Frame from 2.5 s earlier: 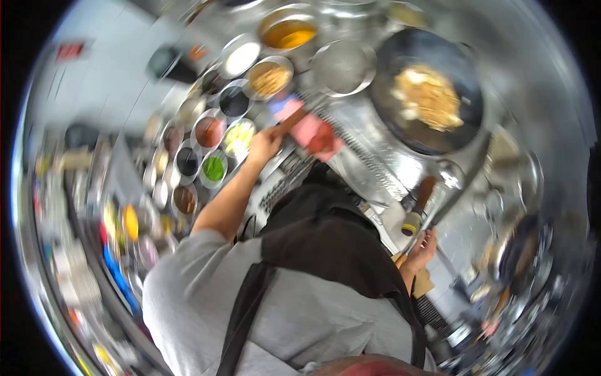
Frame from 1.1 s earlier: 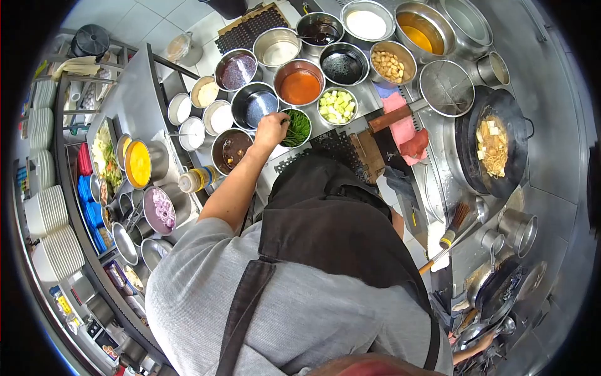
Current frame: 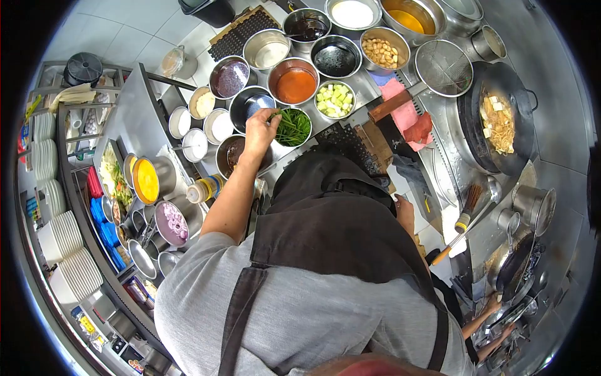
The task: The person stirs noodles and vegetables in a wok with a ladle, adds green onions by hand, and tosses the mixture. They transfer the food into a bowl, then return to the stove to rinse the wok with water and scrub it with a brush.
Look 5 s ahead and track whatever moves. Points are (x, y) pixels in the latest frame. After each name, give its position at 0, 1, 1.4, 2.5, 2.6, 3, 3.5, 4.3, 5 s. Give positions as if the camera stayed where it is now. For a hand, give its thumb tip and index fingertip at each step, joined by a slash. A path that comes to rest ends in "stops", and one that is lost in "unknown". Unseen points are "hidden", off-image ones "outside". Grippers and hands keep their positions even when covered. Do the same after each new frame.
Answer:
bunch of green onions: (276, 117) (323, 88) (507, 104) (502, 119) stops
small bunch of green onions: hidden hidden hidden hidden hidden (299, 109) (304, 116) (297, 114) (336, 91)
left hand: (279, 117)/(276, 112) (331, 82)/(332, 79) (525, 113)/(523, 106) (363, 61)/(362, 57) (322, 72)/(321, 67) (295, 116)/(290, 112) (305, 121)/(300, 114) (299, 119)/(295, 114) (337, 89)/(335, 85)
right hand: (392, 201)/(396, 195) (396, 209)/(399, 203) (401, 246)/(405, 244) (401, 227)/(403, 224) (397, 220)/(399, 217) (390, 196)/(390, 190) (390, 218)/(393, 217) (390, 211)/(393, 204) (402, 210)/(405, 205)

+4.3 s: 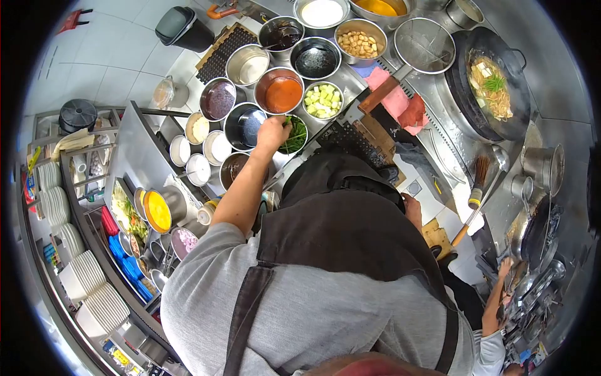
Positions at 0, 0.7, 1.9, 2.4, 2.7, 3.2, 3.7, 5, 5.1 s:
small bunch of green onions: (287, 122) (316, 93) hidden hidden hidden hidden hidden hidden hidden
small steel bowl for meat pieces: hidden hidden hidden (243, 310) (243, 310) (243, 310) (255, 338) outside outside
small steel bowl for mixed vegetables: hidden hidden hidden (246, 329) (246, 329) (246, 329) (246, 329) (282, 338) (292, 343)
left hand: (290, 127)/(286, 123) (316, 90)/(314, 87) (455, 223)/(457, 226) (440, 230)/(443, 231) (389, 266)/(392, 266) (397, 242)/(399, 239) (385, 263)/(387, 260) (396, 247)/(399, 246) (394, 249)/(397, 248)
right hand: (400, 200)/(402, 193) (412, 197)/(414, 192) (409, 233)/(411, 231) (371, 281)/(371, 280) (324, 307)/(326, 308) (298, 308)/(299, 313) (247, 305)/(250, 303) (274, 331)/(276, 328) (284, 337)/(286, 333)

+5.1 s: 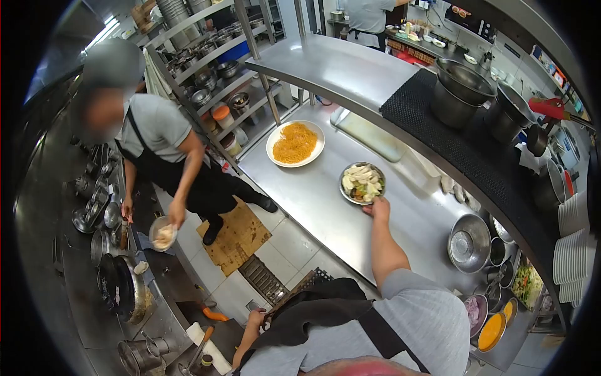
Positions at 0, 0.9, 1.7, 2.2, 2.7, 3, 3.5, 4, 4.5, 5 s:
small steel bowl for mixed vegetables: (362, 183) (340, 167) stops
left hand: (269, 313)/(265, 309) (267, 317)/(266, 313) (274, 323)/(272, 320) (277, 316)/(275, 312) (272, 311)/(271, 308) (276, 303)/(275, 299) (275, 316)/(276, 317) (261, 319)/(261, 315) (275, 344)/(277, 344) (277, 326)/(277, 324)
right hand: (374, 197)/(372, 198) (328, 252)/(325, 249) (335, 265)/(330, 263) (336, 262)/(335, 263) (338, 264)/(335, 265) (347, 274)/(345, 274) (354, 294)/(354, 292) (350, 298)/(353, 297) (318, 272)/(317, 269) (324, 268)/(322, 265)

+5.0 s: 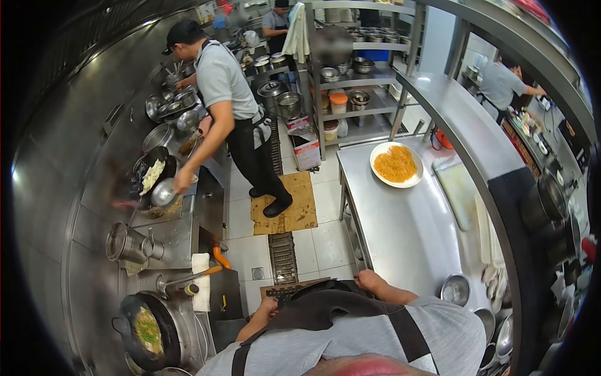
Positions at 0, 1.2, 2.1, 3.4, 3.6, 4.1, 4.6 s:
long metal ladle with wooden handle: (188, 278) (188, 278) (175, 278) (140, 313) (143, 307) (145, 315) (148, 319)
red cloth: hidden (203, 371) outside (161, 349) (159, 353) (175, 358) (167, 352)
left hand: (278, 303)/(279, 302) (221, 362)/(219, 360) (193, 375)/(196, 374) (161, 343)/(160, 343) (160, 346)/(158, 347) (177, 352)/(174, 351) (171, 349)/(168, 348)
right hand: (356, 282)/(355, 278) (323, 275)/(325, 272) (201, 272)/(198, 267) (154, 293)/(144, 297) (157, 282)/(147, 285) (162, 299)/(151, 299) (163, 302)/(154, 303)

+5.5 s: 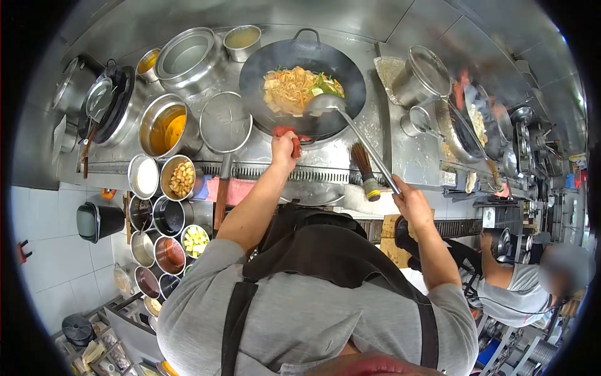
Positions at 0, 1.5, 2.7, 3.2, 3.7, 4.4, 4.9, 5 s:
long metal ladle with wooden handle: (362, 139) (337, 128) (365, 143) (366, 149) (371, 139) (317, 89) (323, 111) (321, 103)
red cloth: (289, 139) (289, 136) (287, 162) (283, 155) (283, 157) (280, 133) stops
left hand: (295, 137)/(293, 132) (295, 133)/(292, 128) (290, 164)/(290, 157) (284, 161)/(284, 155) (286, 158)/(285, 153) (286, 132)/(286, 124) stops
right hand: (396, 197)/(395, 176) (391, 168)/(378, 148) (381, 217)/(387, 198) (373, 219)/(380, 202) (379, 217)/(385, 200) (341, 127)/(341, 107) (356, 157)/(356, 137) (347, 145)/(346, 127)

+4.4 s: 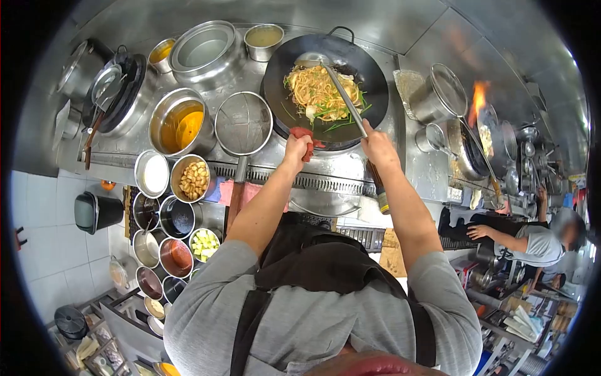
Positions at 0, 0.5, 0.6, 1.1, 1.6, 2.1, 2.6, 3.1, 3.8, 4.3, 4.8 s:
long metal ladle with wooden handle: (347, 101) (351, 124) (349, 116) (381, 156) (369, 154) (399, 159) (390, 160) (393, 154) (409, 182) (393, 196) (391, 203)
red cloth: (304, 141) (305, 141) (304, 140) (302, 158) (300, 187) (303, 188) (301, 193) (300, 189) (308, 144) (296, 164) (351, 232)
left hand: (310, 141)/(310, 133) (310, 141)/(310, 133) (310, 140)/(310, 133) (309, 157)/(308, 152) (305, 188)/(305, 176) (310, 188)/(311, 175) (308, 190)/(309, 176) (308, 182)/(310, 172) (314, 141)/(313, 135) (304, 153)/(303, 159) (352, 239)/(359, 233)
right hand: (368, 142)/(368, 122) (380, 173)/(380, 153) (371, 160)/(372, 141) (412, 221)/(416, 198) (388, 213)/(393, 192) (399, 234)/(403, 222) (393, 233)/(397, 222) (390, 227)/(396, 217) (393, 242)/(399, 238) (396, 238)/(398, 229) (364, 291)/(368, 285)

